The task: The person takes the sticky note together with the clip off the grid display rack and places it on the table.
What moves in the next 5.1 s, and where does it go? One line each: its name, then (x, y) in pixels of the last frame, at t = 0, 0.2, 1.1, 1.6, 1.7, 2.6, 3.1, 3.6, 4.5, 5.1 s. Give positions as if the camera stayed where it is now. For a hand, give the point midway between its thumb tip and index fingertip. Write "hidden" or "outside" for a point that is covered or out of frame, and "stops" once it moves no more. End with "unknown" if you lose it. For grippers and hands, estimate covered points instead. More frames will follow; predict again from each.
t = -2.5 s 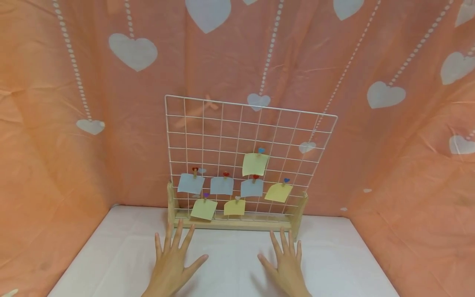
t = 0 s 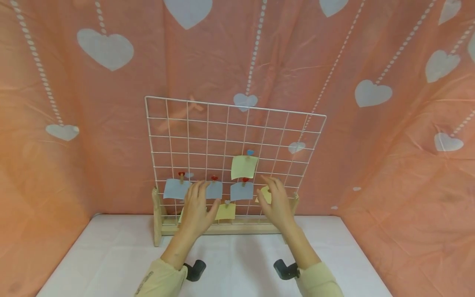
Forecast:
green sticky note: (244, 167) (244, 167) (244, 167) (244, 167) (244, 167) (243, 168) (240, 174) (233, 182) (215, 194) (206, 203)
wooden clip with light blue heart: (249, 155) (249, 155) (249, 155) (249, 155) (249, 155) (250, 155) (254, 156) (260, 164) (275, 183) (278, 192)
left hand: (212, 191) (214, 189) (222, 180) (227, 178) (227, 178) (230, 176) (225, 181) (217, 187) (199, 198) (191, 207)
right hand: (256, 184) (256, 179) (251, 156) (249, 151) (248, 151) (247, 153) (252, 155) (260, 161) (273, 180) (276, 192)

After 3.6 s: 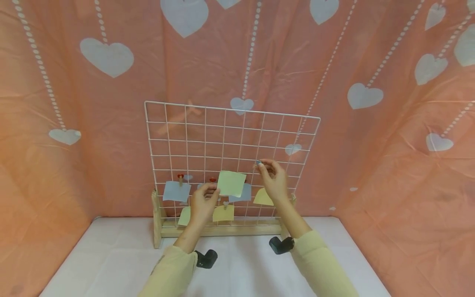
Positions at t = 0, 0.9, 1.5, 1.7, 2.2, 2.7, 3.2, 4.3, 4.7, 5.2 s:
green sticky note: (231, 183) (213, 195) (205, 204) (201, 206) (193, 212) (185, 219) (176, 228) (160, 251) (157, 258) (156, 265)
wooden clip with light blue heart: (257, 165) (272, 183) (275, 192) (278, 197) (281, 206) (285, 214) (287, 223) (287, 247) (284, 253) (282, 258)
left hand: (216, 189) (198, 199) (190, 208) (186, 211) (178, 217) (170, 225) (162, 234) (144, 257) (141, 263) (139, 269)
right hand: (256, 163) (270, 181) (273, 192) (276, 196) (281, 204) (285, 212) (286, 222) (287, 243) (284, 248) (283, 253)

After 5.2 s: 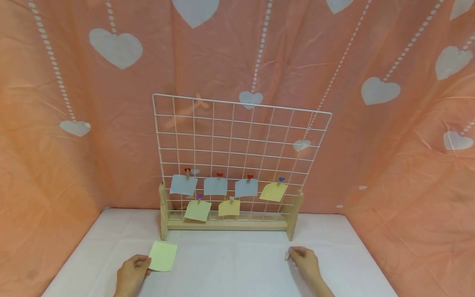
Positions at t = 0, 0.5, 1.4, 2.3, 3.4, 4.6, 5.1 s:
left hand: (146, 260) (145, 264) (145, 258) (152, 238) (159, 226) (162, 213) (164, 205)
right hand: (288, 250) (286, 253) (292, 248) (275, 232) (248, 218) (217, 204) (206, 196)

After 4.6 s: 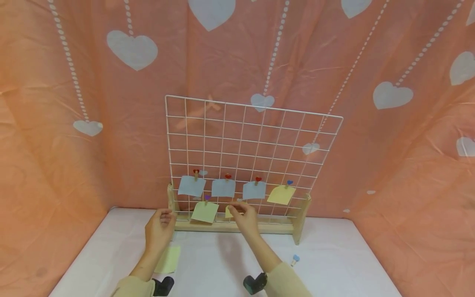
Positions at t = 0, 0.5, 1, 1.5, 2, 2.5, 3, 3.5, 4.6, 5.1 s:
blue sticky note: (191, 186) (191, 186) (191, 186) (191, 186) (191, 186) (191, 186) (191, 186) (190, 188) (188, 199) (188, 203)
wooden clip with red heart: (196, 174) (196, 174) (196, 174) (196, 174) (196, 174) (196, 173) (196, 175) (197, 177) (203, 179) (211, 184)
left hand: (171, 213) (173, 206) (172, 201) (173, 199) (176, 195) (176, 192) (177, 192) (178, 195) (173, 206) (174, 210)
right hand: (226, 206) (215, 198) (205, 191) (197, 183) (195, 178) (193, 174) (193, 174) (193, 176) (201, 179) (209, 184)

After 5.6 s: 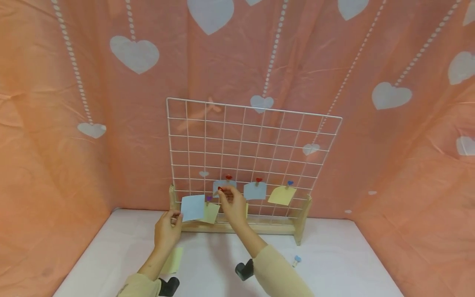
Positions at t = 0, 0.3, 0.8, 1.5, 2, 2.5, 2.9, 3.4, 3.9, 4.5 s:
blue sticky note: (193, 208) (194, 210) (194, 214) (197, 219) (197, 224) (198, 227) (199, 231) (199, 237) (200, 242) (202, 246)
wooden clip with red heart: (218, 191) (222, 194) (230, 202) (242, 211) (248, 216) (253, 223) (260, 226) (266, 233) (272, 238) (279, 244)
left hand: (178, 215) (180, 216) (180, 220) (183, 225) (184, 229) (185, 233) (185, 236) (185, 242) (186, 245) (188, 249)
right hand: (216, 191) (220, 194) (228, 201) (241, 210) (246, 216) (252, 221) (258, 225) (265, 232) (272, 237) (279, 243)

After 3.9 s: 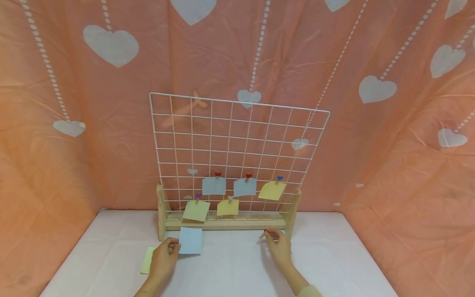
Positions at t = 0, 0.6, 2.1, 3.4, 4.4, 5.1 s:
blue sticky note: (190, 241) (192, 245) (192, 251) stops
wooden clip with red heart: (263, 234) (270, 239) (276, 249) (274, 251) hidden hidden
left hand: (175, 245) (177, 249) (175, 256) (182, 231) (192, 216) (193, 206)
right hand: (262, 233) (269, 238) (277, 245) (263, 223) (244, 208) (235, 194)

